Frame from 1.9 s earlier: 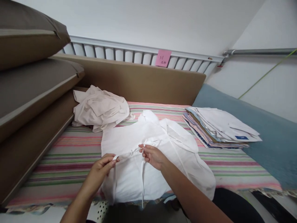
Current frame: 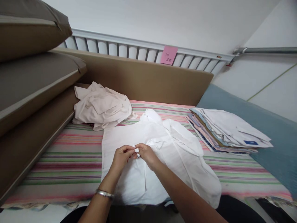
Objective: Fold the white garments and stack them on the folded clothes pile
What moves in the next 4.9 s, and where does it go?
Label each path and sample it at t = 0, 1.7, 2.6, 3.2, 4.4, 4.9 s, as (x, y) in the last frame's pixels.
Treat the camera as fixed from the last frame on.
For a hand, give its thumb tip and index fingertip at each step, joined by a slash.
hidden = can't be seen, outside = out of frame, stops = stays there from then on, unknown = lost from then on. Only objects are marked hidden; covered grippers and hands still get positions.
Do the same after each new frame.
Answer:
right hand: (134, 150)/(134, 148) (136, 159)/(133, 160) (141, 180)/(137, 181) (144, 173)/(137, 171) (135, 166)/(137, 166) (140, 160)/(140, 161)

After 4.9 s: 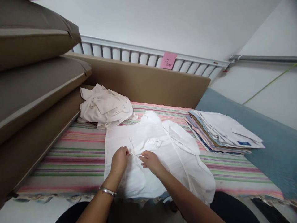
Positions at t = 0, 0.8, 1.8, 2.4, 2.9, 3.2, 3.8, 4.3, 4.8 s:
left hand: (128, 154)/(129, 155) (133, 157)/(138, 154) (128, 144)/(128, 147) (134, 145)/(134, 145) (137, 149)/(133, 152) (135, 150)/(134, 149) (135, 145)/(133, 146) (136, 145)/(134, 146) (130, 161)/(128, 161)
right hand: (141, 157)/(141, 158) (145, 157)/(146, 158) (145, 158)/(146, 160) (139, 156)/(137, 153) (136, 156)/(136, 155) (136, 156)/(136, 157) (134, 162)/(133, 163) (134, 164)/(131, 166) (153, 153)/(148, 150)

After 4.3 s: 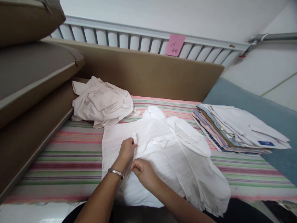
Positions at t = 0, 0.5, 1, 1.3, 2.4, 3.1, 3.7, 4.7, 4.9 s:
white garment with tie strings: (159, 157) (160, 158) (162, 160) (164, 161) (167, 161) (172, 163) (170, 157) (176, 161) (174, 160)
left hand: (136, 145)/(135, 147) (130, 165)/(128, 165) (127, 168)/(126, 160) (120, 174)/(124, 174) (143, 175)/(138, 159) (146, 177)/(145, 170) (163, 143)/(162, 140) (170, 158)/(167, 161) (177, 163)/(175, 165)
right hand: (134, 170)/(131, 172) (157, 157)/(151, 152) (145, 178)/(142, 163) (153, 184)/(147, 167) (156, 186)/(148, 169) (185, 167)/(177, 163) (172, 159)/(171, 159) (181, 123)/(176, 115) (175, 147)/(168, 139)

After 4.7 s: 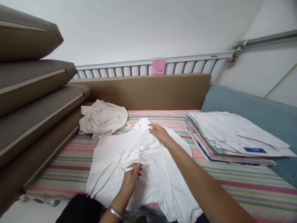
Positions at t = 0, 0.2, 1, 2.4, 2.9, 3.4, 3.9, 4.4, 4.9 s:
left hand: (139, 162)/(142, 166) (141, 165)/(145, 168) (142, 166)/(142, 157) (137, 153)/(139, 150) (137, 148)/(137, 149) (138, 153)/(138, 154) (138, 154)/(139, 156) (127, 167)/(130, 162) (136, 173)/(135, 163)
right hand: (150, 132)/(148, 126) (150, 154)/(145, 147) (153, 150)/(150, 148) (155, 159)/(148, 157) (149, 165)/(142, 159) (166, 146)/(163, 143) (161, 143)/(162, 145) (149, 153)/(144, 150) (149, 151)/(147, 152)

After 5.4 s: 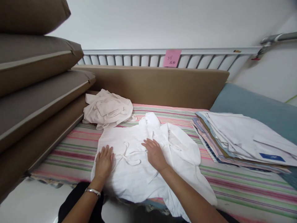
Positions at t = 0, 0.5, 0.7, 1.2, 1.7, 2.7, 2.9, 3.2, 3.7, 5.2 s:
left hand: (113, 154)/(113, 147) (111, 155)/(111, 147) (123, 153)/(125, 147) (144, 151)/(146, 146) (150, 151)/(152, 149) (148, 150)/(149, 147) (147, 151)/(148, 147) (146, 151)/(148, 151) stops
right hand: (150, 151)/(142, 145) (154, 157)/(144, 152) (162, 153)/(154, 148) (158, 150)/(154, 151) (165, 145)/(159, 142) (161, 148)/(158, 148) (155, 154)/(155, 155) (158, 138)/(154, 140) (157, 149)/(155, 149) (150, 148)/(147, 149)

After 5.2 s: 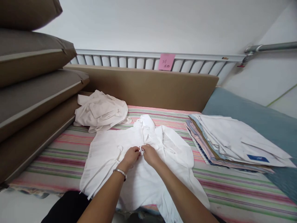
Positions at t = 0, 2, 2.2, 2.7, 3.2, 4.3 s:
right hand: (145, 152)/(141, 153) (159, 165)/(157, 165) (156, 163)/(155, 165) (162, 157)/(164, 160) (169, 164)/(171, 168) (150, 150)/(148, 147)

